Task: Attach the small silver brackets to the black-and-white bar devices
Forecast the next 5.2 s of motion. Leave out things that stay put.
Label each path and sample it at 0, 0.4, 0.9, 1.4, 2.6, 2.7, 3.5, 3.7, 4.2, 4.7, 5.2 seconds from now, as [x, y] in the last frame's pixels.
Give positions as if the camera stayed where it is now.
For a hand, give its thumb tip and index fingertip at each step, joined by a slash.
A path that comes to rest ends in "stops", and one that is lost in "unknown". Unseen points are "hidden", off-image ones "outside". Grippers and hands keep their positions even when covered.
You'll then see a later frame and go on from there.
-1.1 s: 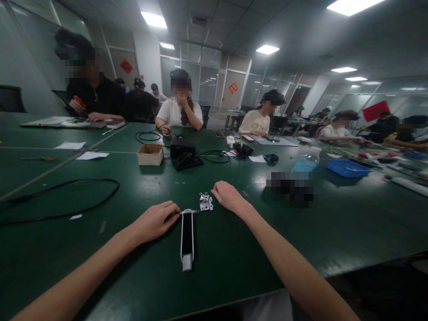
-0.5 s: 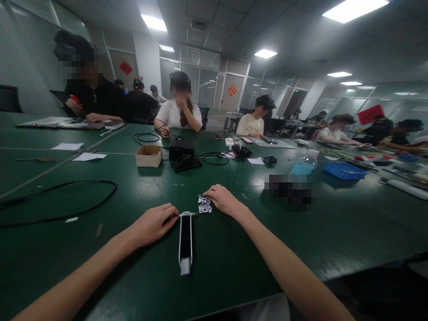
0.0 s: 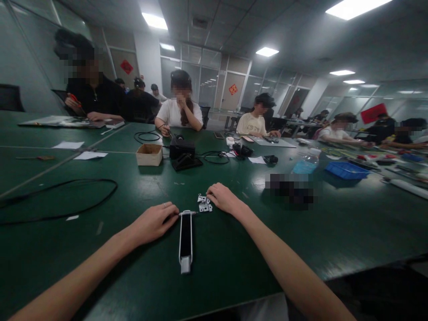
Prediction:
right hand: [208, 196]/[208, 197] [209, 196]/[208, 195] [212, 193]/[209, 193] [213, 193]/[211, 192] [215, 195]/[213, 197] [212, 194]/[211, 195] [203, 198]/[205, 198] [208, 196]/[212, 198] [212, 202]/[216, 203] [204, 201]/[203, 201] [203, 201]/[205, 201]

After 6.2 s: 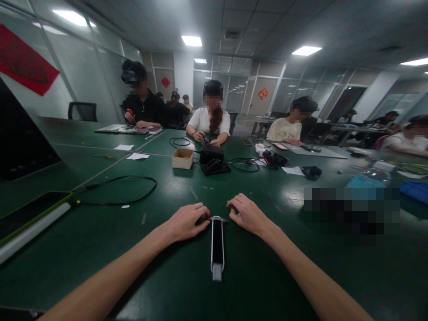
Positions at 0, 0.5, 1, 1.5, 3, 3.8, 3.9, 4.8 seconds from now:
small silver bracket: hidden [250, 212] [250, 212] hidden hidden [243, 216] [243, 217] [215, 213]
left hand: [208, 221]/[209, 219] [211, 215]/[213, 215] [211, 217]/[212, 214] [207, 218]/[209, 218] [211, 217]/[209, 220] [210, 219]/[208, 217] [209, 218]/[208, 217] [215, 214]/[213, 211]
right hand: [233, 210]/[228, 209] [218, 215]/[215, 217] [216, 215]/[217, 213] [232, 224]/[232, 223] [227, 223]/[230, 224] [244, 213]/[243, 212] [247, 212]/[244, 213] [223, 210]/[222, 211]

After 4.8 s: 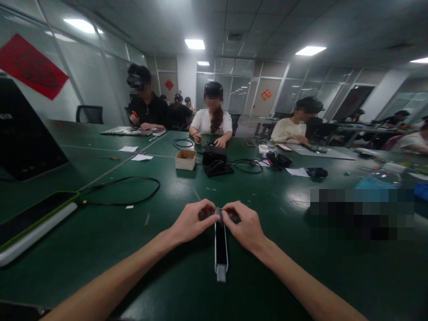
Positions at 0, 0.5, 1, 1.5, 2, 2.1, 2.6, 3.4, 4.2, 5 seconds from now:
small silver bracket: [218, 215] [204, 221] [204, 221] [203, 224] [208, 222] [208, 223] hidden hidden hidden hidden
small silver bracket: hidden hidden hidden hidden hidden hidden [246, 209] hidden [232, 227] [231, 226]
left hand: [218, 216]/[216, 213] [204, 213]/[207, 213] [205, 215]/[207, 216] [206, 215]/[207, 217] [207, 214]/[208, 216] [207, 214]/[207, 216] [207, 221]/[208, 221] stops
right hand: [227, 212]/[225, 213] [234, 223]/[233, 221] [230, 224]/[229, 224] [230, 223]/[229, 225] [229, 223]/[228, 222] [229, 223]/[228, 222] [250, 212]/[252, 213] [232, 221]/[233, 225] [225, 224]/[228, 221] [229, 222]/[229, 222]

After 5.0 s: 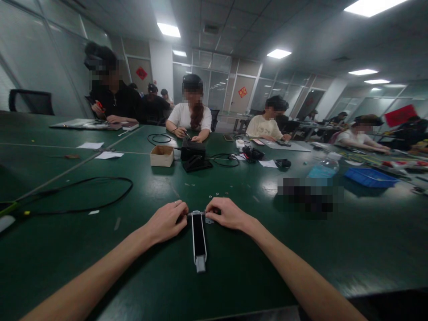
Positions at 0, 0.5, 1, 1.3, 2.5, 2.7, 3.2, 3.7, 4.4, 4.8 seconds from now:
right hand: [207, 216]/[207, 216] [208, 215]/[207, 215] [229, 192]/[228, 195] [231, 193]/[230, 192] [222, 198]/[222, 202] [212, 206]/[214, 210] [208, 212]/[207, 216] [209, 215]/[206, 215] stops

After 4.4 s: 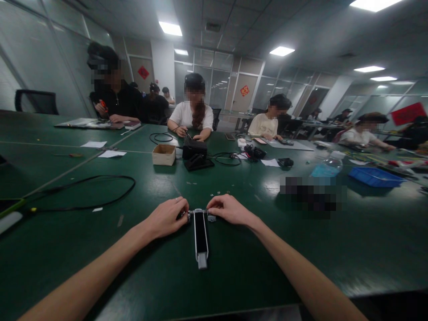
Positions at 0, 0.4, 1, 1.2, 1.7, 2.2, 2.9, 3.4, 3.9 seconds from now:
left hand: [187, 215]/[186, 214] [187, 215]/[186, 214] [186, 214]/[186, 214] [187, 214]/[187, 214] [190, 210]/[189, 208] [194, 208]/[197, 209] [178, 212]/[183, 212] [186, 217]/[189, 216] [189, 215]/[189, 214]
right hand: [210, 211]/[207, 212] [209, 211]/[205, 210] [230, 193]/[227, 191] [230, 193]/[227, 194] [219, 196]/[219, 198] [199, 208]/[198, 210] [211, 208]/[211, 209] [210, 215]/[210, 215] [209, 215]/[209, 215]

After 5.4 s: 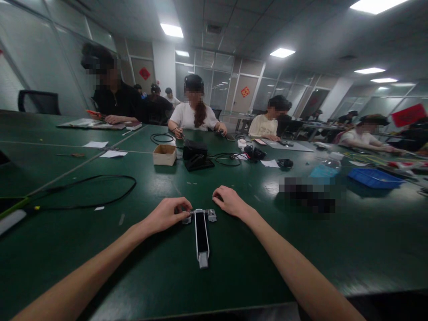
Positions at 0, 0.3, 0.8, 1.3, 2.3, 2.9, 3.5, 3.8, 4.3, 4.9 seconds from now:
right hand: [214, 199]/[214, 199] [220, 204]/[217, 203] [209, 212]/[208, 213] [210, 215]/[209, 214] [214, 212]/[210, 213] [209, 214]/[207, 214] [208, 215]/[208, 213] stops

